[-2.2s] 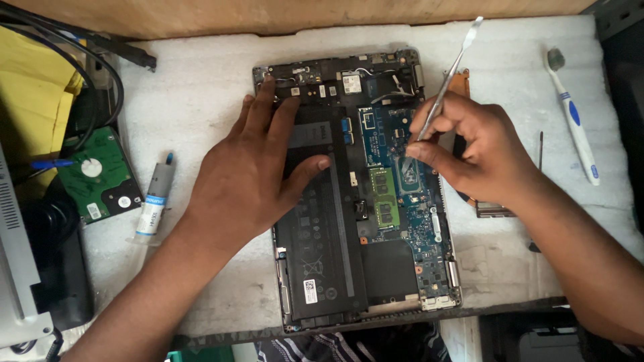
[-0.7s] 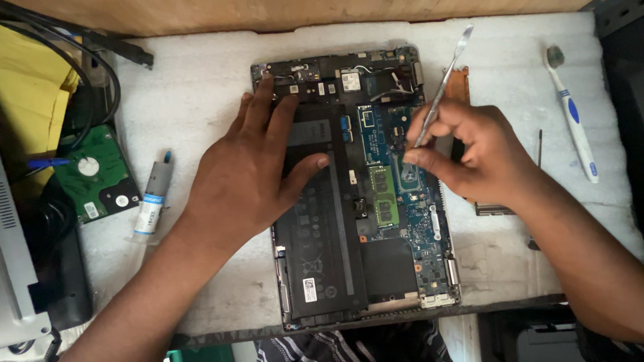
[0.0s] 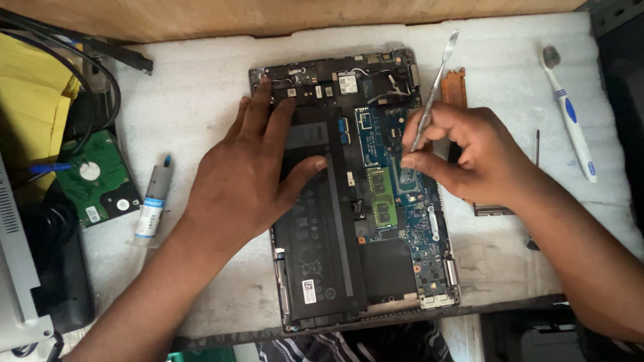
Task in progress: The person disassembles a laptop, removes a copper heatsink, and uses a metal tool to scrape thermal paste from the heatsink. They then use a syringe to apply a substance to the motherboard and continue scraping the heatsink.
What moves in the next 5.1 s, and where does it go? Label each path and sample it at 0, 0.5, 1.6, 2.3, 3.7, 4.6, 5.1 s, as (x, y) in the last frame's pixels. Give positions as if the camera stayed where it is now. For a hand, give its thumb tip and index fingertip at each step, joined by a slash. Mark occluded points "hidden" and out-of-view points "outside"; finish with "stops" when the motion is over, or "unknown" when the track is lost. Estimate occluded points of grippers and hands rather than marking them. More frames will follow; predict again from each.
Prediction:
metal spatula tool: (432, 99) (429, 99) (545, 43) (523, 51) (428, 94) (429, 102) (543, 42)
right hand: (406, 163)/(411, 146) (405, 161)/(408, 142) (505, 76)/(516, 64) (491, 89)/(480, 100) (401, 179)/(440, 133) (411, 181)/(445, 137) (463, 120)/(490, 77)

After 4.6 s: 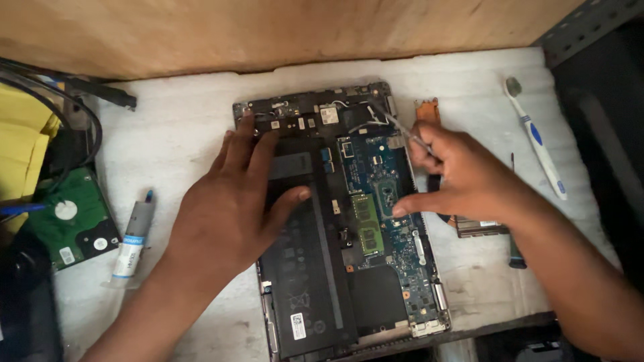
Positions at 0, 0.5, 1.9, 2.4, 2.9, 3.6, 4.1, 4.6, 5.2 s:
metal spatula tool: (408, 134) (503, 78) (437, 113) (446, 121) (424, 116) stops
right hand: (398, 209)/(425, 165) (441, 149)/(461, 109) (408, 178)/(409, 158) (406, 184)/(405, 173) (394, 188)/(399, 177) stops

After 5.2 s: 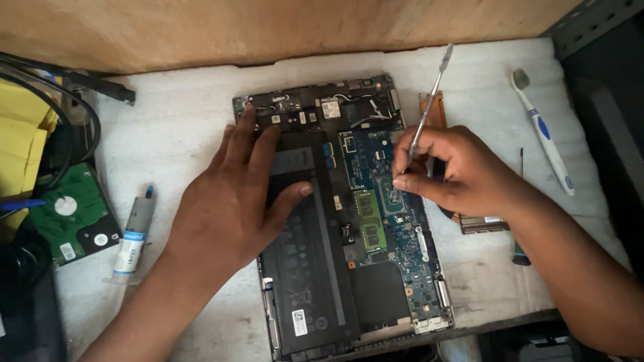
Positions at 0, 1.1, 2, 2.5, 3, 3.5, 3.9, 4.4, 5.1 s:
right hand: (396, 186)/(401, 176) (407, 181)/(411, 173) (409, 182)/(416, 173) (406, 183)/(415, 173) (395, 186)/(402, 174) (390, 186)/(397, 174) (389, 181)/(397, 170) (388, 183)/(394, 171) (387, 179)/(388, 155)

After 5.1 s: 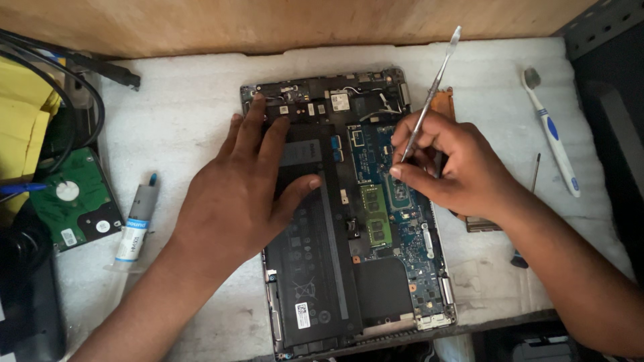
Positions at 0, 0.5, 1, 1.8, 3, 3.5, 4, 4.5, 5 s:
metal spatula tool: (429, 101) (430, 99) (429, 98) (428, 106) (472, 85) (494, 135) (526, 132) (539, 169) (539, 169)
right hand: (394, 173)/(397, 149) (395, 172)/(401, 153) (393, 173)/(400, 155) (395, 181)/(402, 161) (423, 160)/(427, 146) (534, 166)/(525, 160) (487, 147)/(501, 136) (406, 218)/(413, 113) (389, 188)/(407, 105)

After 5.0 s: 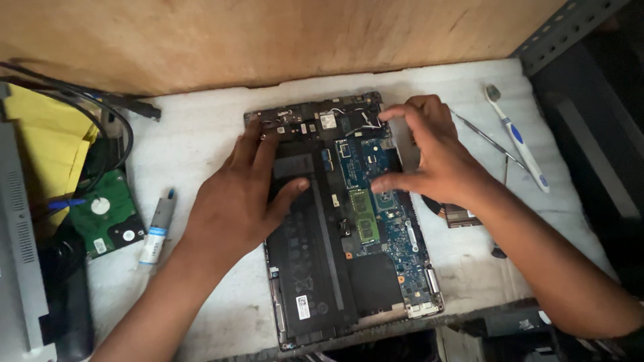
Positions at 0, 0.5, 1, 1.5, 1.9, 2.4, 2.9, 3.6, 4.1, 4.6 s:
copper heatsink with fan: (453, 211) (453, 211) (463, 196) (398, 267) (328, 289) (340, 285) (453, 157) (454, 190) (461, 192) (406, 135)
thermal paste syringe: (153, 245) (153, 245) (153, 245) (153, 245) (153, 245) (153, 245) (175, 236) (217, 217) (183, 274) (381, 181)
small blue syringe cap: (171, 193) (171, 193) (171, 193) (171, 193) (171, 193) (171, 193) (187, 185) (220, 170) (137, 200) (285, 171)
left hand: (302, 183)/(270, 131) (294, 175)/(265, 129) (299, 177)/(276, 129) (329, 224)/(306, 158) (352, 250)/(324, 227) (315, 215)/(311, 228) (166, 219)/(130, 207) (220, 199)/(217, 172) (128, 227)/(156, 199) (291, 187)/(287, 169)
right hand: (375, 189)/(384, 116) (444, 202)/(452, 165) (436, 206)/(448, 185) (410, 271)/(410, 251) (376, 295)/(379, 276) (394, 283)/(393, 266) (441, 157)/(446, 161) (429, 178)/(448, 165) (432, 173)/(449, 162) (381, 213)/(367, 158)

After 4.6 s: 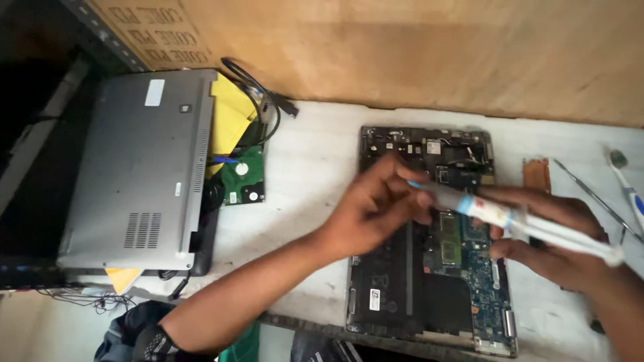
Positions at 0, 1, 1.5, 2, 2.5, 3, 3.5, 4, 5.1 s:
thermal paste syringe: (503, 216) (537, 236) (547, 214) (538, 253) (546, 220) (547, 227) (643, 166) (588, 198) (612, 215)
left hand: (419, 199)/(420, 181) (421, 211)/(431, 206) (428, 227)/(439, 214) (435, 205)/(425, 225) (434, 211)/(436, 202) (434, 203)/(433, 211) (420, 184)/(416, 196) (413, 189)/(414, 190) (413, 193)/(413, 191)
right hand: (491, 248)/(490, 193) (517, 248)/(518, 221) (564, 224)/(535, 202) (514, 257)/(516, 229) (538, 233)/(529, 212) (532, 242)/(526, 215) outside outside/(590, 222) outside/(631, 236)

